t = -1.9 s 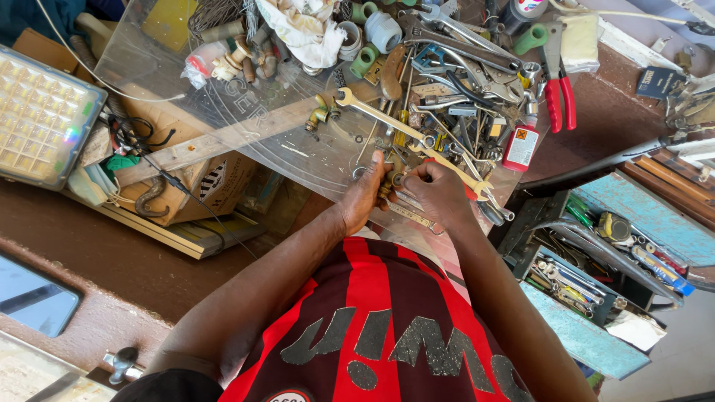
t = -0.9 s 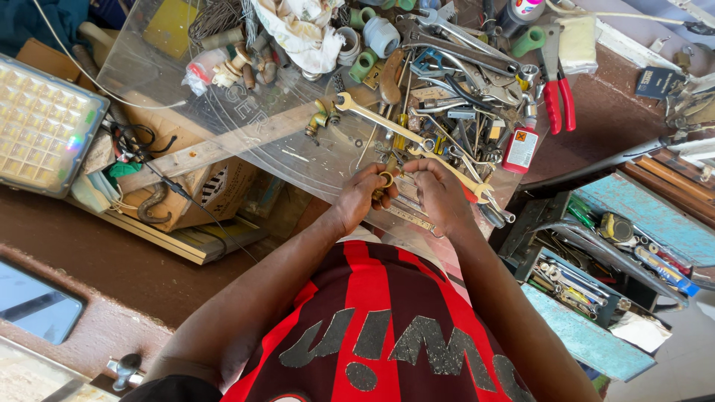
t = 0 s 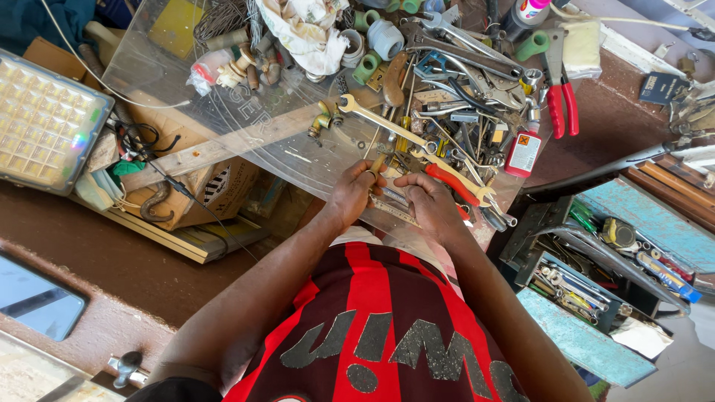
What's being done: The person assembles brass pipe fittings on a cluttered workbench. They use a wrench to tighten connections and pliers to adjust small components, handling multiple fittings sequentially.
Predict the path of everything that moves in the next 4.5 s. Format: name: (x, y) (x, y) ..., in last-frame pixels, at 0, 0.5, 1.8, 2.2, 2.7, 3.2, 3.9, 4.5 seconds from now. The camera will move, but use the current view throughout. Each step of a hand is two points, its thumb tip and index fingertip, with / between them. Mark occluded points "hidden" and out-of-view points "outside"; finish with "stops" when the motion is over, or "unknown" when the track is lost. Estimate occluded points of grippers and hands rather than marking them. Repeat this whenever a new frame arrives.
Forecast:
brass tap body: (373, 179) (359, 177) (352, 179) (360, 178) (365, 179) (354, 175) (319, 183) (314, 179)
left hand: (371, 174)/(385, 171) (353, 175)/(365, 182) (343, 163)/(364, 165) (354, 165)/(374, 164) (359, 164)/(377, 164) (353, 165)/(369, 164) (319, 169)/(329, 169) (303, 162)/(327, 169)
right hand: (409, 190)/(396, 186) (399, 178)/(393, 174) (363, 170)/(364, 167) (367, 176)/(371, 171) (377, 168)/(380, 164) (384, 167)/(381, 161) (359, 140)/(351, 135) (364, 127)/(361, 109)

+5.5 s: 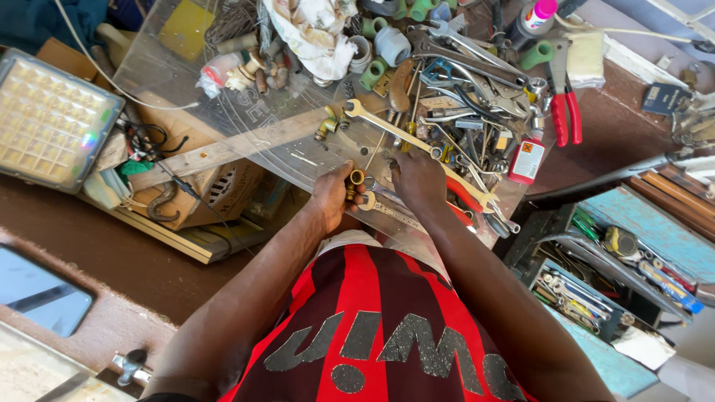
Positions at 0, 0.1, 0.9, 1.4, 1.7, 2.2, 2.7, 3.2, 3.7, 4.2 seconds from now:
brass tap body: (355, 183) (353, 184) (356, 180) (363, 176) (367, 176) (371, 171) (381, 170) (387, 169) stops
brass tap valve stem with handle: hidden hidden (410, 164) (392, 177) (393, 176) (399, 175) (409, 179) stops
left hand: (350, 163)/(364, 177) (345, 162)/(363, 176) (347, 164)/(368, 167) (357, 168)/(374, 166) (365, 167)/(376, 168) (376, 171)/(379, 170) (383, 174)/(387, 172) (390, 177)/(394, 175) (391, 171)/(396, 171) (387, 170)/(392, 173)
right hand: (395, 170)/(396, 153) (393, 176)/(394, 158) (406, 169)/(407, 148) (379, 182)/(382, 168) (379, 180)/(383, 166) (390, 175)/(390, 167) (398, 190)/(405, 176) (406, 176)/(409, 171) (402, 190)/(410, 169) (401, 191)/(411, 170)

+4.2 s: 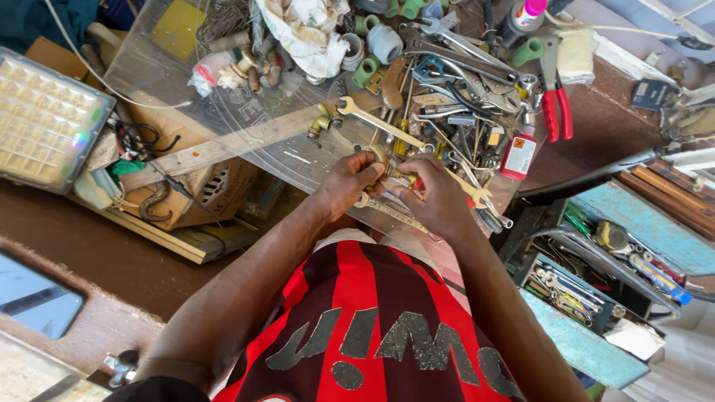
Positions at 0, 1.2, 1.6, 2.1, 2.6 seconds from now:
brass tap valve stem with handle: (404, 178) (407, 200) (406, 187) (406, 187) (416, 167)
left hand: (379, 167)/(385, 170) (391, 179)/(401, 178) (389, 175)/(395, 168) (392, 171)/(394, 173) (387, 158)/(395, 168)
right hand: (394, 188)/(404, 166) (408, 184)/(397, 197) (412, 173)/(401, 195) (392, 189)/(404, 182) (430, 175)/(420, 174)

